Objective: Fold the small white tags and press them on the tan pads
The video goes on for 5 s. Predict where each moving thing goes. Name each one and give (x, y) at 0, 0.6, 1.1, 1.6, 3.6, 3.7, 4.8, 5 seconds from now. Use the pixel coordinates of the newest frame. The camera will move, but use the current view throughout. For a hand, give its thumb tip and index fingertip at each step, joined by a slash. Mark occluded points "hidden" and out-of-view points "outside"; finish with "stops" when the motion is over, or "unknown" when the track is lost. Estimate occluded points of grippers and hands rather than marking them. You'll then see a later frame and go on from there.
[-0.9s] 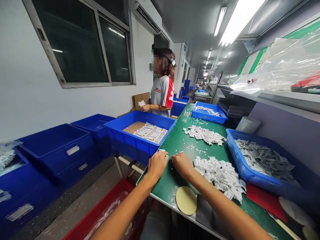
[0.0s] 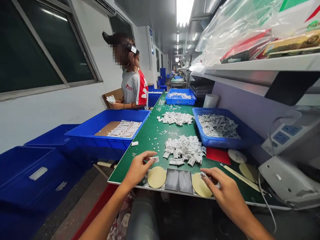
small white plastic tag: (154, 159) (157, 173) (153, 183) (152, 202) (147, 179) (144, 173) (159, 157) (169, 152)
small white plastic tag: (203, 175) (200, 179) (202, 190) (205, 200) (212, 186) (209, 187) (200, 160) (177, 158)
left hand: (153, 161)/(156, 158) (154, 176)/(154, 180) (152, 179)/(151, 184) (153, 193)/(152, 198) (150, 181)/(154, 174) (151, 173)/(153, 169) (164, 161)/(163, 159) (172, 155)/(171, 150)
right hand: (205, 181)/(200, 177) (204, 182)/(202, 186) (206, 185)/(202, 187) (210, 195)/(204, 193) (214, 184)/(209, 180) (208, 185)/(206, 178) (200, 165)/(198, 162) (180, 160)/(177, 159)

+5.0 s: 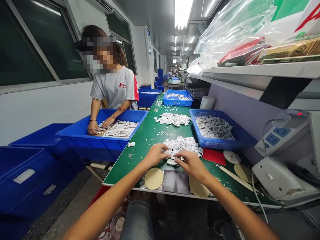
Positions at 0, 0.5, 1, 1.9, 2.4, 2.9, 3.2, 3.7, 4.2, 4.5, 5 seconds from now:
long pale-handled trimming knife: (238, 179) (238, 179) (238, 179) (238, 179) (227, 170) (222, 195) (193, 201) (152, 238) (144, 237) (156, 231) (165, 228)
small white plastic tag: (131, 144) (139, 151) hidden hidden hidden hidden hidden hidden hidden hidden hidden
small white plastic tag: hidden hidden (182, 171) (206, 171) stops
small white plastic tag: hidden hidden hidden hidden hidden (178, 148) (175, 191) (136, 228) outside (129, 214) (151, 224)
left hand: (170, 155)/(169, 150) (140, 151)/(141, 149) (162, 150)/(163, 144) unknown
right hand: (178, 160)/(175, 159) (162, 165)/(158, 155) (181, 172)/(175, 168) (228, 180)/(222, 169) (239, 180)/(233, 173) (218, 190)/(208, 184) (180, 196)/(169, 194) (137, 233)/outside (130, 236)/outside (161, 225)/(150, 223) outside/(166, 236)

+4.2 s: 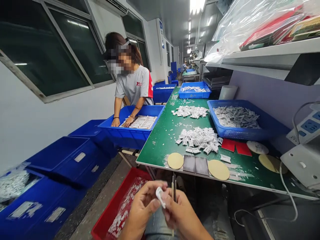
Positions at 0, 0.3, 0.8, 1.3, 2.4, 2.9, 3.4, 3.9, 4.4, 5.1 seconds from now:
long pale-handled trimming knife: (174, 193) (183, 189) (191, 185) (196, 184) (206, 187) (204, 191) (203, 192) (199, 193) (199, 200) hidden
small white plastic tag: (161, 197) (161, 179) (179, 185) (183, 185) (189, 185) (191, 191) (192, 190) (191, 188) (189, 188) (167, 169)
left hand: (159, 199)/(161, 189) (158, 175)/(159, 171) (177, 180)/(178, 175) (181, 179)/(183, 174) (188, 177)/(188, 176) (195, 183)/(189, 184) (196, 182)/(190, 181) (194, 180)/(189, 179) (191, 178)/(186, 178) (168, 172)/(164, 162)
right hand: (164, 191)/(164, 203) (186, 188)/(177, 188) (181, 200)/(190, 197) (187, 196)/(198, 196) (197, 188)/(194, 197) (193, 201)/(209, 198) (194, 198)/(212, 199) (193, 195)/(209, 199) (193, 205)/(207, 207) (228, 158)/(228, 152)

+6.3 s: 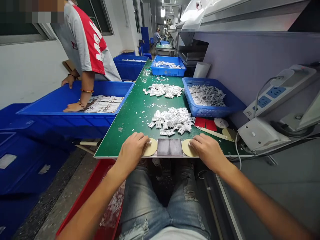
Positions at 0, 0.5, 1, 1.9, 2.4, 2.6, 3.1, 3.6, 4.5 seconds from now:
small white plastic tag: (190, 143) (190, 140) (189, 147) (188, 151) (200, 162) (193, 161) (197, 147) (196, 144) (198, 136)
small white plastic tag: (149, 142) (150, 140) (149, 147) (149, 155) (134, 167) (135, 168) (135, 139) (142, 138) (149, 143)
left hand: (146, 147)/(147, 148) (147, 150)/(148, 153) (149, 146)/(149, 145) (151, 162)/(153, 165) (136, 163)/(137, 157) (135, 161)/(136, 160) (142, 137)/(143, 130) (148, 135)/(147, 127) (152, 143)/(149, 141)
right hand: (194, 148)/(194, 151) (196, 149)/(195, 154) (192, 147)/(190, 146) (194, 154)/(192, 157) (203, 164)/(197, 156) (192, 156)/(188, 153) (194, 147)/(190, 143) (194, 144)/(190, 141) (193, 141)/(192, 142)

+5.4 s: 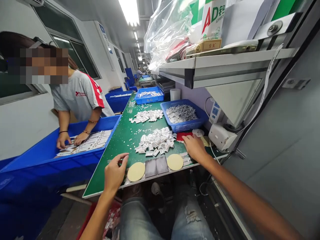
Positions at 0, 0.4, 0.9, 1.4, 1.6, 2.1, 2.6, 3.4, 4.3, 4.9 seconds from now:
red-backed sanding pad: (189, 134) (193, 143) (191, 139) (194, 175) (187, 176) (172, 179) (152, 188) (150, 172) (156, 160) (160, 161)
small white plastic tag: hidden hidden hidden hidden (138, 153) (131, 183) (138, 182) (142, 187) (140, 190) (139, 193)
left hand: (128, 156)/(129, 154) (118, 161)/(120, 158) (119, 162)/(122, 157) (141, 155)/(142, 151) (139, 155)/(139, 153) (128, 180)/(132, 177) (135, 178)/(139, 177) (138, 185)/(144, 184) unknown
right hand: (184, 145)/(182, 144) (196, 145)/(195, 144) (189, 142)/(192, 138) (197, 176)/(187, 168) (186, 174)/(178, 166) (167, 173)/(166, 166) (157, 181)/(153, 187) (155, 173)/(151, 163) (156, 167)/(156, 158) (158, 171)/(157, 162)

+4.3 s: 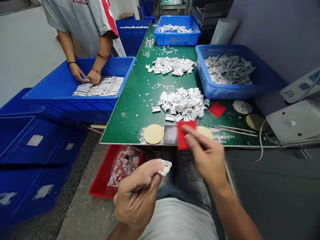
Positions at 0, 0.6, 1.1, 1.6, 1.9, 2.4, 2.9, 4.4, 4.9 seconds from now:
red-backed sanding pad: (186, 135) (190, 136) (194, 157) (194, 173) (193, 150) (197, 156) (182, 183) (191, 175) (199, 130)
small white plastic tag: (161, 165) (159, 165) (161, 166) (163, 165) (165, 169) (165, 164) (165, 161) (163, 177) (176, 186)
right hand: (191, 148)/(189, 133) (189, 151)/(188, 138) (201, 155)/(193, 148) (203, 159)/(194, 154) (189, 151)/(185, 138) (201, 156)/(195, 149) (195, 195)/(171, 190) (201, 181)/(183, 176) (199, 150)/(187, 141)

